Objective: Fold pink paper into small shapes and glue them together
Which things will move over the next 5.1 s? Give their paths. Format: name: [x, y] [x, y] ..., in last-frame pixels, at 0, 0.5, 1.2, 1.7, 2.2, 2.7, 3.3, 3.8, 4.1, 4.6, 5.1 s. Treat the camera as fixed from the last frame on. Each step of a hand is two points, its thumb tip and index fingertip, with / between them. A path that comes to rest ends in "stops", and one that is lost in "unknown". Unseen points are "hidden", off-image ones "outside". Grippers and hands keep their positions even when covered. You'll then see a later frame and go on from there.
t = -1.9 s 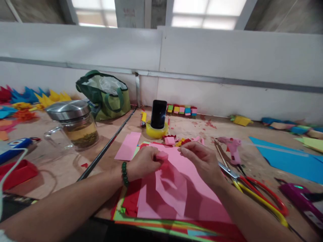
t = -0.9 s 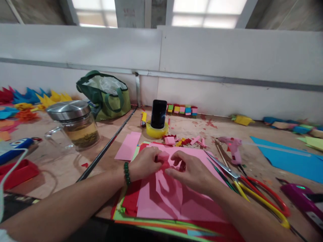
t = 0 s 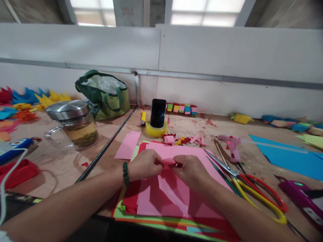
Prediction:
folded pink paper piece: [172, 180] [172, 185] [172, 186] [171, 178] [169, 179] [168, 174] [178, 141] [171, 153] [171, 164] [170, 166] [171, 176]
left hand: [158, 168]/[161, 173] [158, 167]/[159, 173] [160, 167]/[162, 172] [163, 140]/[178, 151] [171, 147]/[184, 155] [170, 146]/[180, 150] [177, 158]/[172, 149] [160, 158]/[170, 150] [160, 161]/[165, 165] [160, 158]/[162, 159] [161, 169]/[167, 168]
right hand: [176, 166]/[174, 171] [167, 163]/[169, 169] [169, 165]/[168, 166] [172, 155]/[172, 159] [176, 163]/[168, 155] [178, 161]/[170, 149] [181, 149]/[180, 153] [173, 151]/[178, 141] [177, 156]/[176, 158] [181, 161]/[173, 162] [179, 167]/[166, 157]

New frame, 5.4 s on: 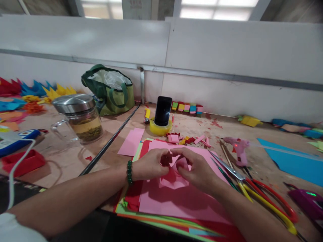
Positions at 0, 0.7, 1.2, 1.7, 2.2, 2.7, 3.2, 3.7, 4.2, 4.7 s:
folded pink paper piece: [174, 175] [175, 173] [175, 172] [176, 173] [175, 173] [174, 175] [173, 180] [171, 163] [170, 157] [169, 154]
left hand: [165, 169]/[172, 165] [170, 169]/[175, 161] [170, 166]/[175, 165] [172, 168]/[176, 166] [170, 167]/[173, 169] [166, 168]/[170, 173] [166, 172]/[170, 174] [166, 158]/[165, 164] [165, 154]/[162, 158] [161, 152]/[159, 154]
right hand: [181, 166]/[170, 153] [177, 167]/[173, 151] [178, 163]/[174, 147] [180, 164]/[174, 143] [180, 167]/[173, 141] [179, 167]/[173, 146] [177, 169]/[167, 151] [176, 158]/[175, 155] [174, 157]/[177, 152] [173, 155]/[176, 153]

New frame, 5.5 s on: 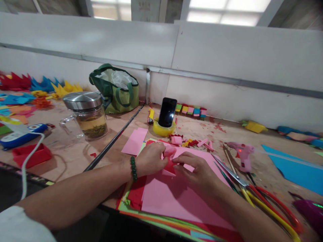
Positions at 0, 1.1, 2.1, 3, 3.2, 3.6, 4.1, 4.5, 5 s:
folded pink paper piece: [170, 161] [170, 163] [168, 158] [169, 168] stops
left hand: [165, 158]/[163, 160] [165, 160]/[166, 163] [172, 159]/[174, 162] [164, 164]/[163, 165] [164, 165]/[163, 165] [167, 168]/[166, 168] [167, 170]/[164, 171] [164, 164]/[168, 168] [169, 167]/[166, 166]
right hand: [176, 166]/[172, 164] [177, 163]/[172, 162] [181, 162]/[175, 163] [186, 159]/[185, 161] [179, 167]/[176, 167] [180, 170]/[181, 173] [178, 169]/[177, 172] [172, 168]/[176, 171] [176, 167]/[177, 170]

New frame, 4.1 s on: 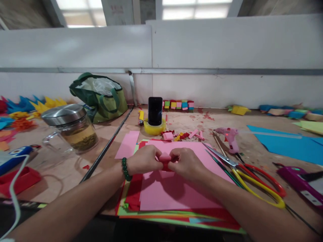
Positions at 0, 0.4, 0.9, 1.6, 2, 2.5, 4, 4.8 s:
folded pink paper piece: [166, 163] [164, 164] [165, 163] [166, 163] [171, 154] [174, 154] [169, 144] [168, 158]
left hand: [161, 166]/[159, 168] [158, 162]/[162, 165] [163, 164]/[160, 163] [157, 158]/[162, 159] [167, 144]/[172, 148] [171, 147]/[174, 154] [160, 152]/[162, 147] [164, 154]/[167, 156]
right hand: [172, 164]/[171, 166] [166, 163]/[170, 165] [170, 162]/[171, 164] [167, 160]/[170, 161] [172, 153]/[170, 154] [174, 153]/[173, 156] [175, 146]/[177, 128] [175, 152]/[170, 155]

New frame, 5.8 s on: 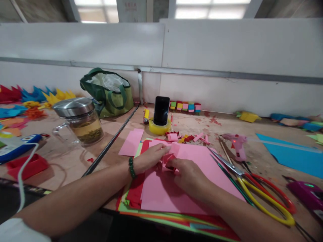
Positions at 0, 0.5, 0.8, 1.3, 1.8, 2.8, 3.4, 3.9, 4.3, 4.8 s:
folded pink paper piece: [169, 162] [168, 162] [168, 159] [170, 164] [171, 163] [174, 153] [174, 154] [176, 154] [173, 153] [172, 153]
left hand: [173, 147]/[168, 154] [174, 153]/[171, 154] [166, 158]/[165, 155] [163, 157]/[165, 159] [164, 159]/[169, 159] [173, 161]/[175, 156] [176, 159]/[172, 158] [174, 161]/[174, 159] [169, 159]/[172, 157] [167, 160]/[173, 163]
right hand: [174, 173]/[167, 173] [177, 174]/[166, 172] [173, 171]/[167, 173] [175, 156]/[171, 158] [174, 155]/[171, 157] [177, 152]/[175, 156] [180, 151]/[179, 156] [179, 152]/[180, 161] [177, 154]/[175, 158] [175, 155]/[175, 161]

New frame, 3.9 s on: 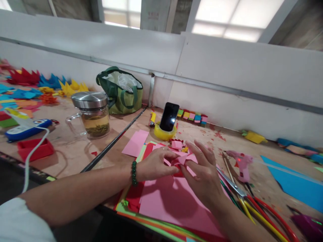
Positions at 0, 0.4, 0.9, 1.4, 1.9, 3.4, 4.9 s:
folded pink paper piece: [180, 163] [178, 161] [177, 161] [178, 162] [176, 163] hidden [186, 167]
left hand: [178, 170]/[178, 167] [172, 166]/[175, 165] [170, 167]/[175, 171] [171, 166]/[171, 168] [169, 164]/[169, 166] unknown
right hand: [184, 162]/[184, 170] [182, 163]/[179, 166] [179, 163]/[178, 169] [181, 164]/[181, 170] [180, 167]/[182, 163] [181, 160]/[179, 159] [190, 172]/[188, 166]

